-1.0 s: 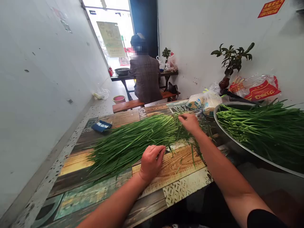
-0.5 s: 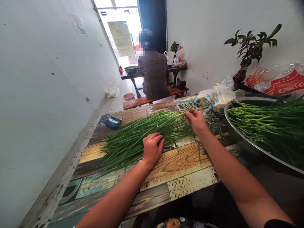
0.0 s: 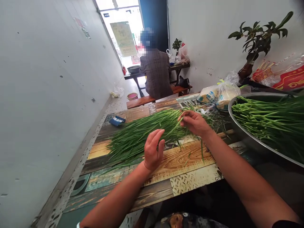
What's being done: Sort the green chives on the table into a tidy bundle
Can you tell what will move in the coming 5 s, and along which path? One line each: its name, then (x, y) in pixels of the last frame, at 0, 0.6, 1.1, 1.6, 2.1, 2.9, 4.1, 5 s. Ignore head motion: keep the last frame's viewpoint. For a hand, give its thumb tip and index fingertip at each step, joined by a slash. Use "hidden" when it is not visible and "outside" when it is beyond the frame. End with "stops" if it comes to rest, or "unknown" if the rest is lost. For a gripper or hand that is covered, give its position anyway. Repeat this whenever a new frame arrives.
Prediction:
small bunch of green chives: (164, 136) (154, 137) (154, 138) (154, 139) (150, 139) (152, 138) (150, 137) (149, 141)
left hand: (162, 140)/(164, 132) (162, 135)/(163, 131) (164, 137)/(166, 135) (163, 137)/(164, 136) (162, 136)/(163, 129) (161, 136)/(163, 134) (156, 135)/(159, 130) (160, 135)/(161, 130)
right hand: (184, 118)/(183, 117) (174, 127)/(175, 125) (173, 133)/(172, 134) (174, 123)/(174, 127) (170, 130)/(171, 132) (179, 116)/(181, 123) (181, 119)/(181, 122) (177, 121)/(176, 122)

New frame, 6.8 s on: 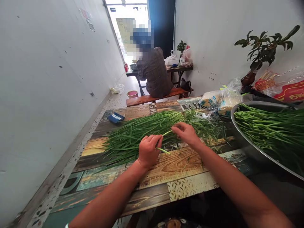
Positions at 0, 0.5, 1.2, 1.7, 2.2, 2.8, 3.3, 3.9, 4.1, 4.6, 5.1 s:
right hand: (171, 129)/(172, 130) (169, 134)/(169, 136) (182, 119)/(179, 126) (173, 131)/(172, 133) (177, 136)/(178, 138) (171, 137)/(170, 138) (180, 123)/(180, 125) (170, 133)/(169, 134) (170, 134)/(169, 136) (181, 130)/(182, 132) (175, 131)/(175, 133)

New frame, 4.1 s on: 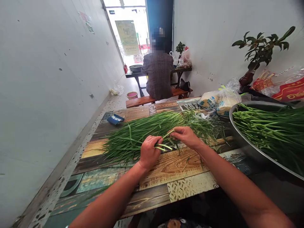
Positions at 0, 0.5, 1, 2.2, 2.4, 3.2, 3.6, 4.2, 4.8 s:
left hand: (162, 140)/(163, 140) (160, 138)/(161, 135) (159, 138)/(161, 138) (165, 140)/(165, 142) (165, 140)/(165, 143) (162, 137)/(163, 142) (168, 144)/(165, 151) (164, 141)/(165, 144) (165, 144)/(166, 146)
right hand: (170, 135)/(168, 137) (181, 131)/(181, 133) (174, 133)/(174, 134) (178, 125)/(176, 124) (178, 124)/(176, 127) (178, 127)/(176, 129) (168, 143)/(173, 147) (178, 131)/(177, 129) (174, 137)/(179, 141)

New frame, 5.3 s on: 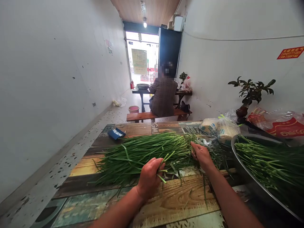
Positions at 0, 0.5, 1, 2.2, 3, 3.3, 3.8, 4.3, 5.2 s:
left hand: (163, 163)/(164, 166) (158, 161)/(160, 156) (161, 164)/(162, 159) (165, 163)/(167, 159) (169, 165)/(167, 168) (166, 162)/(164, 167) (166, 163)/(164, 167) (169, 165)/(166, 168) (167, 163)/(163, 168)
right hand: (190, 141)/(195, 152) (194, 142)/(192, 138) (187, 146)/(187, 143) (177, 156)/(178, 157) (173, 159)/(173, 160) (185, 145)/(189, 153) (179, 151)/(187, 159) (170, 158)/(178, 167) (179, 160)/(177, 161)

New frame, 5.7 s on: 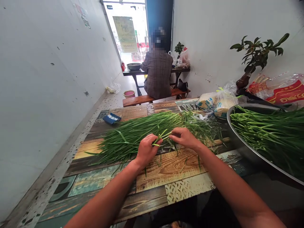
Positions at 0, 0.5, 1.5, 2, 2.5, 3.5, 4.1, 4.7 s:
small bunch of green chives: (150, 144) (150, 144) (147, 142) (148, 142) (150, 145) (149, 144) (153, 150) (153, 147)
left hand: (162, 140)/(159, 144) (162, 140)/(159, 145) (153, 136)/(153, 135) (155, 137)/(155, 133) (159, 140)/(163, 135) (159, 139)/(159, 135) (165, 143)/(168, 143) (164, 141)/(165, 144)
right hand: (170, 136)/(170, 138) (175, 129)/(175, 133) (183, 128)/(183, 128) (182, 124)/(181, 126) (166, 139)/(164, 140) (182, 130)/(181, 131) (170, 137)/(168, 138) (172, 135)/(172, 134)

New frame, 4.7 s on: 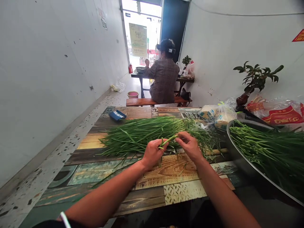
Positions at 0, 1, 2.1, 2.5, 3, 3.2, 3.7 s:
small bunch of green chives: (157, 148) (145, 140) (105, 109) (79, 119) (148, 147) (149, 148) (149, 150)
left hand: (169, 143)/(169, 146) (154, 131)/(156, 132) (105, 88)/(109, 94) (101, 98)/(92, 103) (160, 145)/(163, 144) (162, 148)/(165, 145) (164, 147)/(165, 142)
right hand: (176, 139)/(176, 138) (181, 138)/(182, 138) (169, 145)/(167, 141) (182, 130)/(180, 129) (180, 138)/(181, 140) (181, 136)/(180, 137) (170, 142)/(169, 137)

